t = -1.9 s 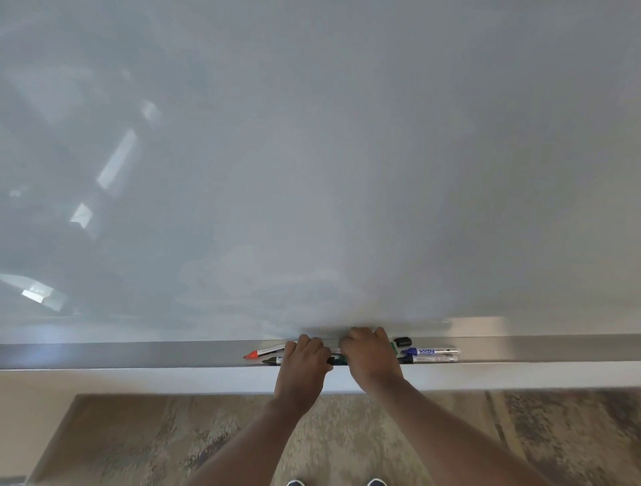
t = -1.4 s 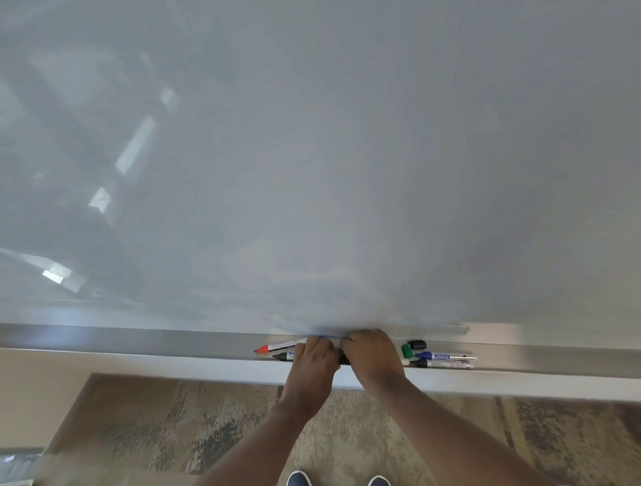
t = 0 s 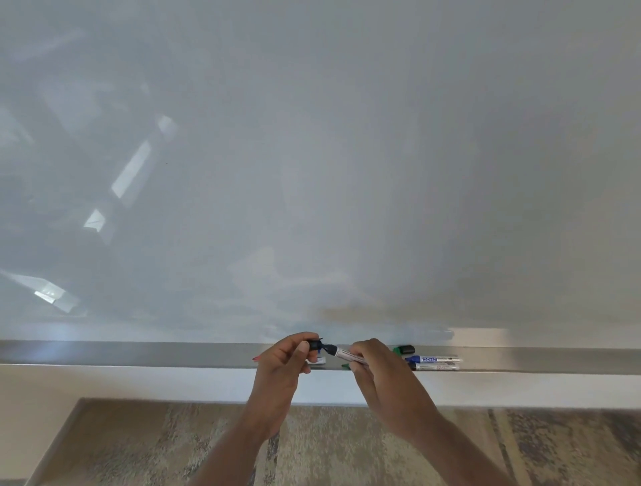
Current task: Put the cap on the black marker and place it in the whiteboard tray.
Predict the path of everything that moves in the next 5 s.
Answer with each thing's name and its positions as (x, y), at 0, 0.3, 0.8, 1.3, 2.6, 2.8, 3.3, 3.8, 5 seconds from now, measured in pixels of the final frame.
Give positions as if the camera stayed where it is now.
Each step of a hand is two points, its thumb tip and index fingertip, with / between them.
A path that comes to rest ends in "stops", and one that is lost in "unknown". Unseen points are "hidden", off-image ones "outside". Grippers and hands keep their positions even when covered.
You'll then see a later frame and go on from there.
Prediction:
black marker: (349, 356) (351, 361) (361, 346) (309, 359) (233, 364) (233, 364) stops
black marker cap: (314, 345) (320, 348) (326, 334) (280, 356) (203, 362) stops
black marker: (317, 361) (317, 361) (317, 361) hidden (273, 361) (276, 362) (336, 343) (408, 341) (422, 337)
left hand: (304, 343)/(318, 337) (313, 342)/(319, 333) (315, 336)/(317, 322) (278, 360)/(280, 350) (189, 362)/(199, 360) (185, 362)/(198, 357) (269, 350)/(271, 342) (343, 356)/(351, 357) (344, 363)/(357, 352)
right hand: (351, 364)/(349, 362) (356, 369)/(351, 365) (363, 352)/(355, 344) (311, 366)/(306, 356) (303, 377)/(302, 368) (303, 370)/(302, 363) (355, 358)/(355, 351) (415, 358)/(415, 350) (421, 359)/(421, 348)

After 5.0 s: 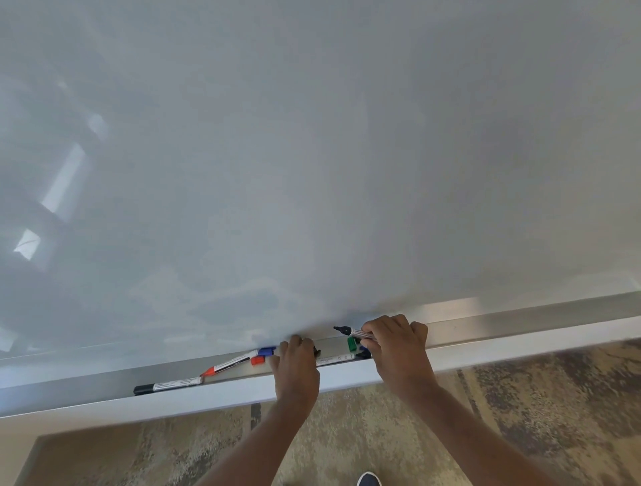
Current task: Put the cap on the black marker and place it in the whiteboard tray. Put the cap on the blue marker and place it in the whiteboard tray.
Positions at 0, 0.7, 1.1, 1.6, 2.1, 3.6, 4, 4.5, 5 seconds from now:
black marker: (358, 334) (337, 330) (305, 335) (291, 346) (287, 358) (160, 370) (161, 375) (173, 375) (173, 375)
black marker cap: (317, 352) (280, 332) (254, 343) (239, 354) (243, 369) (132, 375) (135, 379) (140, 382) (140, 382)
left hand: (296, 364)/(310, 349) (276, 339)/(278, 329) (248, 348)/(254, 333) (232, 360)/(238, 341) (234, 374)/(243, 358) (117, 385)/(133, 375) (118, 389)/(132, 378) (137, 396)/(145, 365) (251, 375)/(253, 365)
right hand: (369, 348)/(367, 339) (353, 340)/(344, 332) (317, 347)/(308, 338) (297, 358)/(289, 350) (294, 372)/(280, 363) (192, 386)/(179, 389) (196, 397)/(183, 393) (219, 375)/(206, 376) (363, 359)/(348, 354)

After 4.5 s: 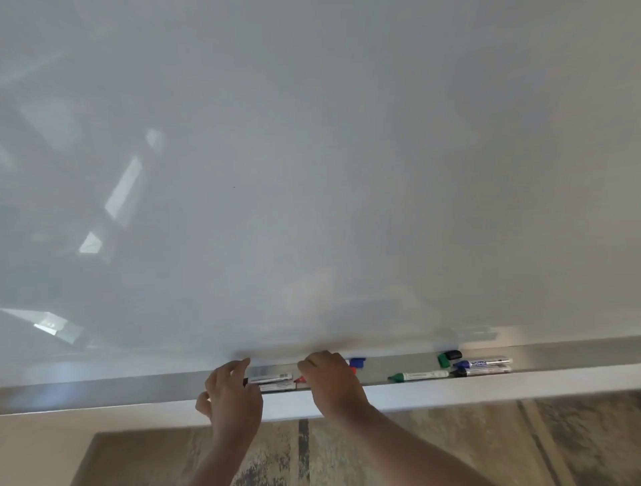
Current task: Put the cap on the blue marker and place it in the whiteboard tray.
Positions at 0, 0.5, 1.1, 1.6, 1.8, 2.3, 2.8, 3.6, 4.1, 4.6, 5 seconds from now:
blue marker: (483, 363) (483, 363) (462, 365) (460, 359) (469, 351) (460, 349) (449, 356) (439, 372) (357, 338) (332, 368) (336, 384)
blue marker cap: (357, 363) (357, 363) (368, 367) (384, 359) (397, 358) (428, 345) (429, 354) (439, 382) (339, 347) (310, 376) (314, 388)
left hand: (244, 396)/(248, 366) (351, 384)/(354, 374) (347, 392)/(361, 385) (373, 378)/(384, 364) (393, 359)/(406, 353) (429, 341)/(429, 335) (426, 354)/(434, 343) (433, 384)/(429, 366) (325, 346)/(325, 348) (300, 394)/(301, 378) (308, 408)/(299, 382)
right hand: (324, 382)/(312, 382) (471, 377)/(454, 371) (521, 372)/(502, 372) (507, 365)/(500, 369) (540, 365)/(507, 353) (528, 373)/(513, 357) (518, 389)/(494, 370) (492, 399)/(470, 382) (395, 353)/(392, 346) (361, 377)/(347, 372) (367, 402)/(350, 392)

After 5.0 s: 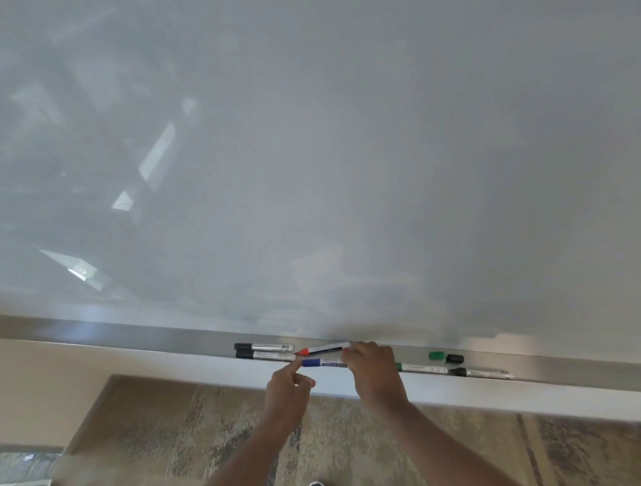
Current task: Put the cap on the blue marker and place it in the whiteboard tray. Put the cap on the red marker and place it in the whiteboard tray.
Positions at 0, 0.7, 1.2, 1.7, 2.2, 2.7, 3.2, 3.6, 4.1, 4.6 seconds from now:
red marker: (322, 349) (322, 349) (322, 349) (322, 349) (322, 349) (307, 343) (315, 339) (345, 349) (383, 362) (392, 362)
red marker cap: (350, 357) (347, 352) (352, 354) (339, 351) (324, 348) (276, 353) (273, 347) (296, 338) (342, 338) (358, 346)
left hand: (302, 379)/(297, 355) (311, 369)/(309, 354) (341, 349)/(349, 349) (339, 349)/(348, 352) (328, 348)/(328, 348) (274, 349)/(272, 343) (269, 347)/(273, 346) (290, 336)/(294, 333) (334, 335)/(340, 327) (345, 343)/(346, 330)
right hand: (360, 383)/(345, 371) (366, 373)/(350, 359) (397, 363)/(386, 356) (409, 358)/(398, 351) (367, 356)/(355, 349) (337, 358)/(330, 360) (337, 350)/(332, 349) (354, 360)/(343, 350) (386, 370)/(375, 364) (394, 367)/(381, 349)

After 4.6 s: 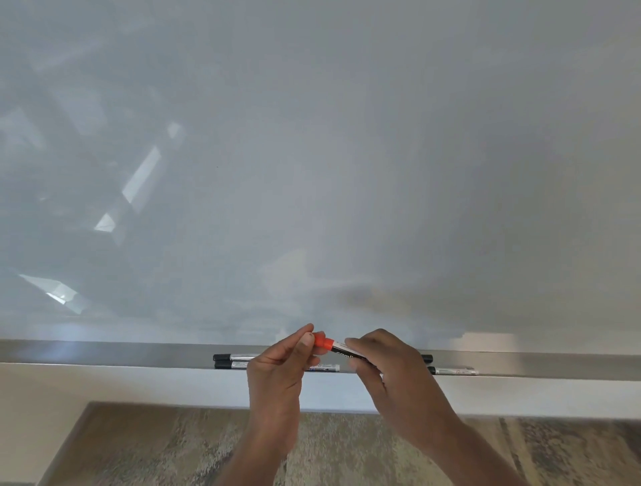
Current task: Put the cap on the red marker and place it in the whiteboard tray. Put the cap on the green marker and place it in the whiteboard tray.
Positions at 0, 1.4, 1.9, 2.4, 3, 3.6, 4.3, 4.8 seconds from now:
red marker: (348, 351) (304, 348) (300, 353) (306, 357) (318, 357) stops
red marker cap: (319, 340) (294, 351) (292, 358) (292, 359) (289, 359) stops
green marker: (384, 361) (384, 361) (384, 361) (384, 361) (378, 365) (400, 361) (492, 357) (491, 353)
left hand: (308, 338)/(311, 327) (271, 369)/(287, 344) (263, 380)/(284, 358) (265, 377)/(284, 354) (314, 357)/(322, 340) (331, 358)/(341, 342) (402, 364)/(411, 358) (410, 360)/(416, 360)
right hand: (352, 357)/(341, 342) (334, 355)/(316, 349) (327, 361)/(311, 351) (332, 362)/(315, 347) (385, 371)/(384, 358) (408, 368)/(398, 363) (485, 369)/(477, 356) (481, 364)/(473, 349)

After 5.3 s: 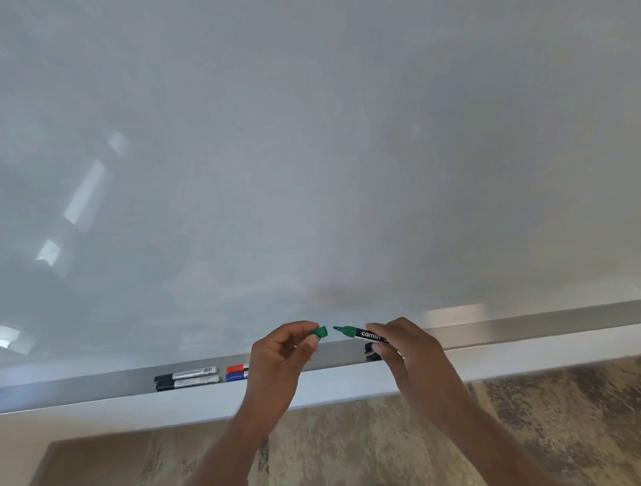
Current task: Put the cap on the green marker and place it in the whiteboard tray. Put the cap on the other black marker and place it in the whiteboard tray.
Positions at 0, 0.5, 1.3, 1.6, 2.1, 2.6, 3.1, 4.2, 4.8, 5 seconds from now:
green marker: (365, 335) (328, 350) (313, 344) (310, 349) (309, 361) (310, 363) (339, 359) stops
green marker cap: (319, 332) (301, 347) (294, 342) (298, 349) (301, 364) (301, 366) hidden (295, 367) (295, 367) hidden
black marker: (374, 357) (374, 357) (374, 357) (374, 357) (374, 357) (374, 357) (374, 357) (441, 343) (418, 327) (391, 338)
black marker cap: (369, 348) (369, 348) (369, 348) (369, 348) (369, 348) (369, 348) (369, 348) hidden (359, 330) (341, 326)
left hand: (312, 338)/(317, 327) (294, 350)/(301, 337) (287, 344)/(293, 332) (289, 347)/(293, 337) (287, 368)/(296, 361) (280, 376)/(295, 364) (311, 362)/(325, 357) (368, 351)/(377, 352) (350, 329)/(363, 321) (333, 325)/(344, 315)
right hand: (379, 343)/(366, 328) (347, 354)/(332, 336) (336, 347)/(322, 338) (331, 348)/(319, 345) (340, 364)/(322, 360) (334, 369)/(322, 364) (381, 361)/(386, 348) (446, 355)/(441, 347) (425, 336)/(416, 330) (401, 345)/(388, 340)

